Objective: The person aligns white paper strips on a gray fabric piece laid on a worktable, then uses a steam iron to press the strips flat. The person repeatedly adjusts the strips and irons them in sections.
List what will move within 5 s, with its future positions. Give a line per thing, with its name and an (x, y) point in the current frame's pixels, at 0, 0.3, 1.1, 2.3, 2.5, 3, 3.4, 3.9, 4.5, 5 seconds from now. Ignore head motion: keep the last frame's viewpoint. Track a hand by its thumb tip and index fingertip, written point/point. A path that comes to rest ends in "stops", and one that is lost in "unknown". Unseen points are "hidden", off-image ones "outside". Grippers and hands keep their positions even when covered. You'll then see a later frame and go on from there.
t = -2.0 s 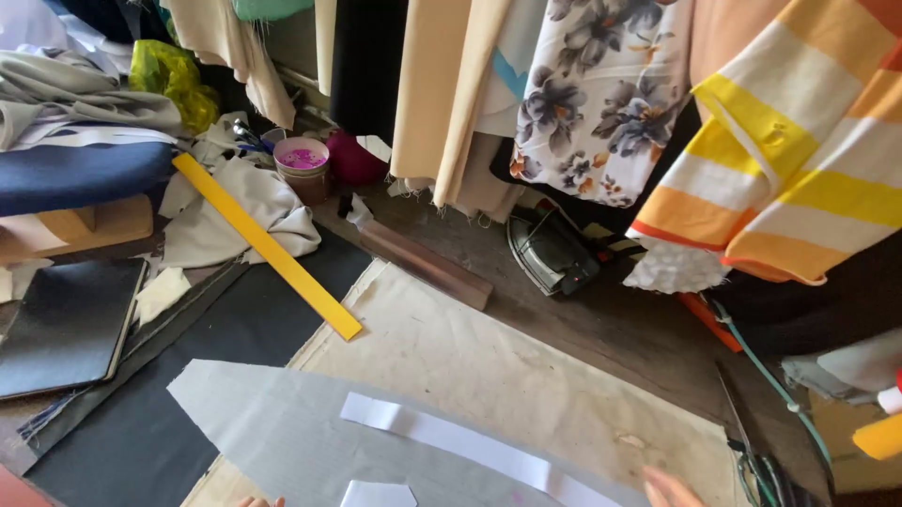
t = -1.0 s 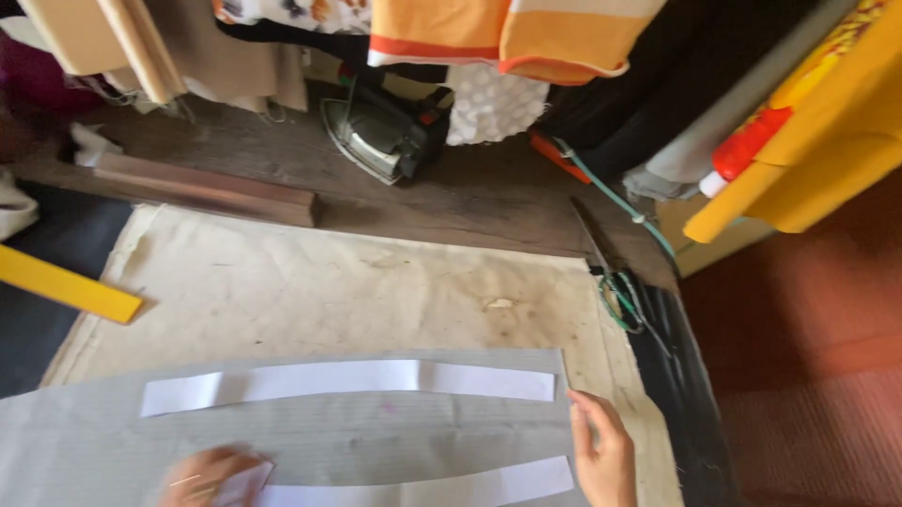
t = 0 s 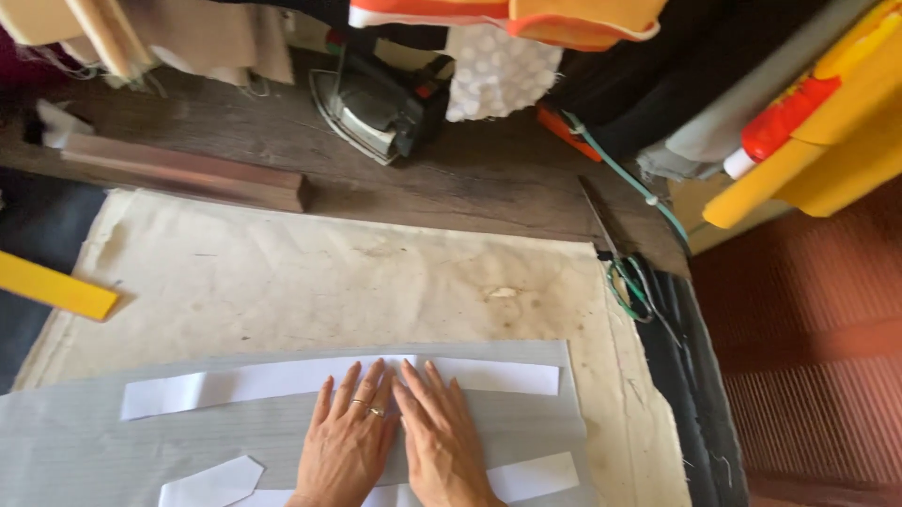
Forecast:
long white paper strip: (342, 372) (341, 370) (333, 374) (338, 371) (340, 370) (347, 385) (347, 385) (347, 385) (347, 385) (330, 386)
left hand: (394, 419)/(391, 374) (400, 415)/(394, 370) (409, 419)/(413, 373) (409, 419)/(415, 372) (409, 418)/(414, 372) (403, 420)/(403, 375) (391, 424)/(383, 374) (328, 403)/(261, 368) (253, 415)/(178, 393) (365, 428)/(380, 379)
right hand: (411, 421)/(395, 380) (416, 421)/(401, 379) (447, 413)/(446, 377) (505, 407)/(514, 373) (506, 408)/(515, 374) (408, 399)/(390, 367) (398, 413)/(383, 374) (410, 400)/(382, 372) (408, 402)/(378, 375) (386, 414)/(374, 379)

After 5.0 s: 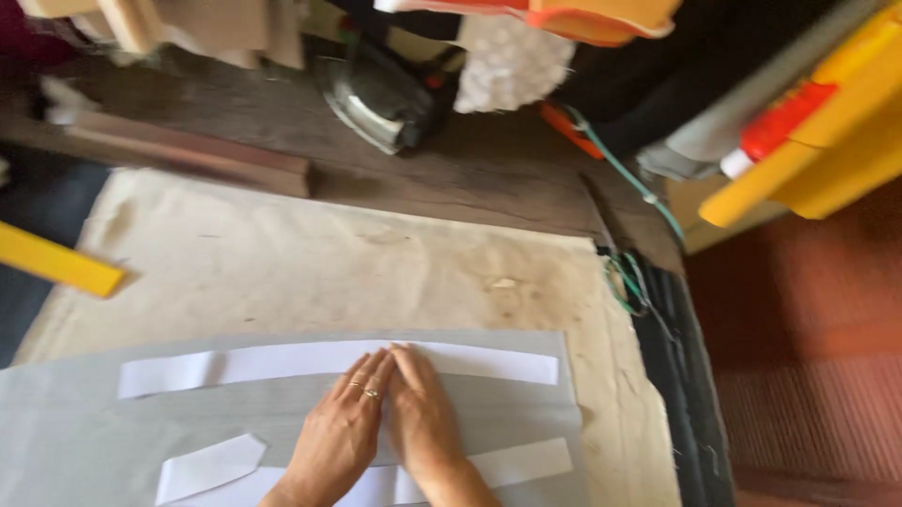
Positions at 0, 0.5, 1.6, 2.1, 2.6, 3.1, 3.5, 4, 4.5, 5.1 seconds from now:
left hand: (370, 401)/(386, 355) (378, 395)/(383, 348) (395, 403)/(404, 357) (401, 403)/(411, 359) (405, 403)/(411, 358) (405, 402)/(411, 357) (405, 402)/(412, 358) (406, 402)/(411, 359) (405, 394)/(406, 353) (405, 392)/(390, 352)
right hand: (391, 389)/(380, 355) (384, 386)/(378, 351) (573, 360)/(569, 367) (556, 363)/(556, 370) stops

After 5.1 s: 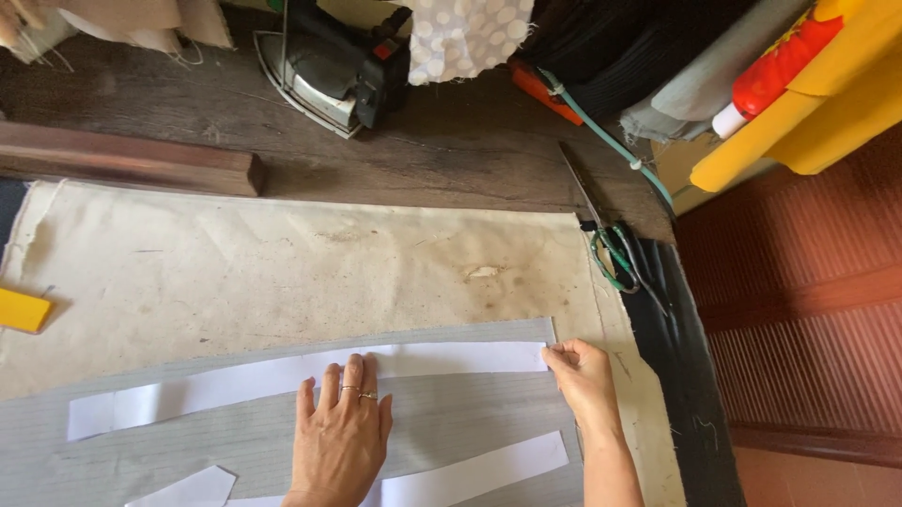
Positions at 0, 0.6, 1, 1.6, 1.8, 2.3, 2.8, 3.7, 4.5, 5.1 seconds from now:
left hand: (386, 399)/(365, 358) (394, 405)/(386, 360) (396, 402)/(392, 355) (397, 402)/(396, 356) (399, 402)/(398, 357) (398, 403)/(391, 353) (335, 366)/(313, 351) (329, 362)/(305, 366) (321, 364)/(305, 347) (333, 394)/(367, 358)

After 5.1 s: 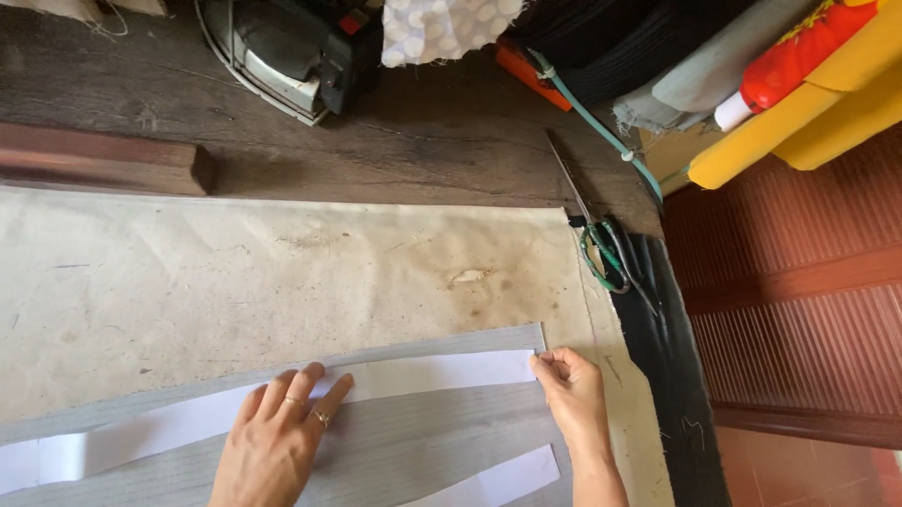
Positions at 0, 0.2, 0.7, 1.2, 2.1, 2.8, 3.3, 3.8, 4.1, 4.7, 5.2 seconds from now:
left hand: (308, 417)/(345, 376) (341, 432)/(352, 375) (376, 428)/(380, 377) (381, 430)/(378, 375) (364, 428)/(341, 375) (369, 423)/(371, 372) (363, 420)/(377, 373) (364, 429)/(378, 373) (362, 435)/(364, 384) (355, 434)/(298, 387) (199, 458)/(101, 439)
right hand: (533, 359)/(537, 371) (531, 359)/(536, 372) (536, 357)/(531, 348) (415, 414)/(388, 376) (382, 423)/(348, 372) (379, 424)/(383, 369) (472, 385)/(502, 352) (467, 390)/(471, 352) (397, 416)/(358, 381) (386, 417)/(347, 387) (390, 410)/(348, 385)

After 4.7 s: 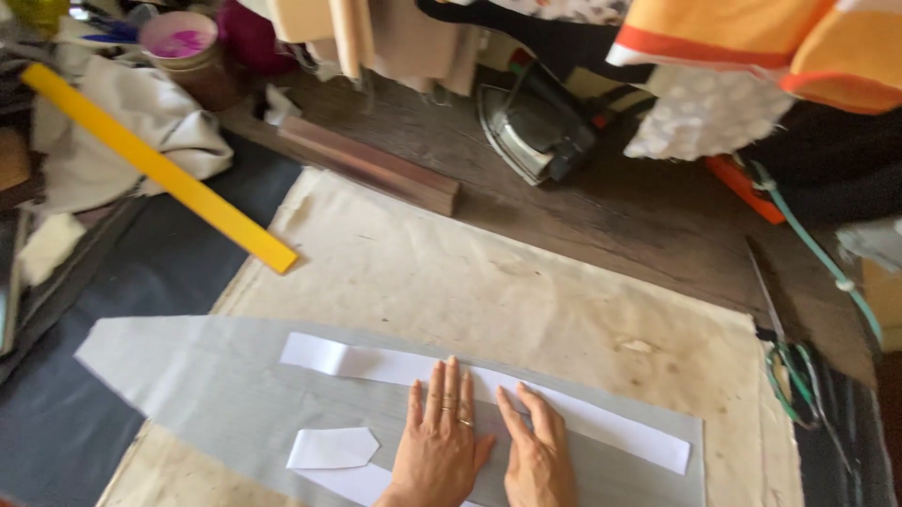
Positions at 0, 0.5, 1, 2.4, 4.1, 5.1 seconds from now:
steam iron with red knob: (538, 130) (538, 130) (538, 130) (538, 130) (543, 181) (650, 425)
left hand: (491, 435)/(466, 374) (383, 395)/(338, 352) (380, 393)/(336, 350) (484, 430)/(508, 388) (508, 409)/(516, 398) (481, 427)/(512, 388)
right hand: (522, 433)/(499, 392) (524, 430)/(499, 391) (523, 433)/(498, 390) (525, 446)/(512, 390) (537, 133)/(553, 160) (641, 445)/(699, 442)

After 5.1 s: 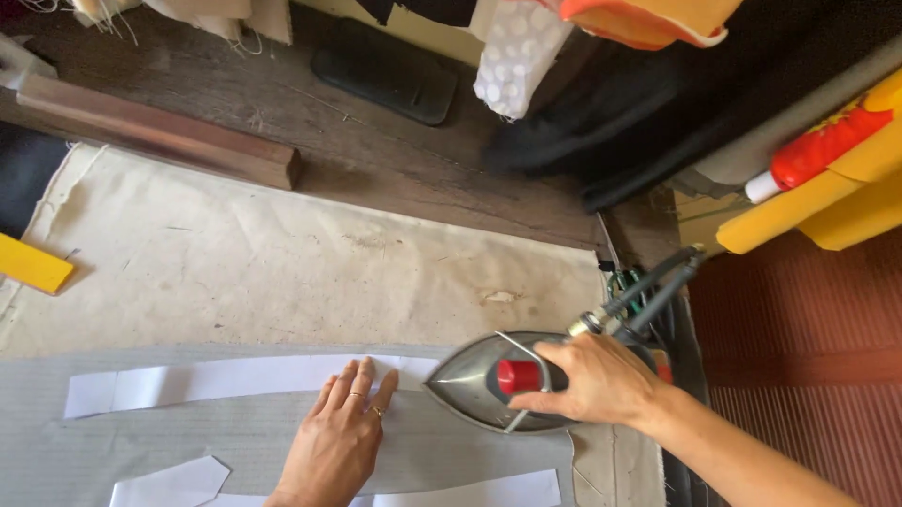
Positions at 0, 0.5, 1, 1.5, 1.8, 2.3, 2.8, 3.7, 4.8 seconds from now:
steam iron with red knob: (521, 383) (559, 383) (536, 384) (517, 390) (498, 396) (480, 413) (405, 412) (282, 440) (121, 462)
left hand: (365, 421)/(393, 374) (356, 415)/(371, 373) (348, 412)/(357, 363) (330, 411)/(337, 369) (320, 411)/(333, 368) (312, 409)/(324, 381) (281, 412)/(292, 404) (173, 441)/(191, 442) outside
right hand: (514, 405)/(563, 389) (550, 401)/(602, 384) (528, 402)/(581, 388) (509, 403)/(561, 385) (489, 403)/(542, 389) (468, 404)/(498, 392) (394, 399)/(440, 390) (266, 415)/(325, 404) (99, 421)/(182, 406)

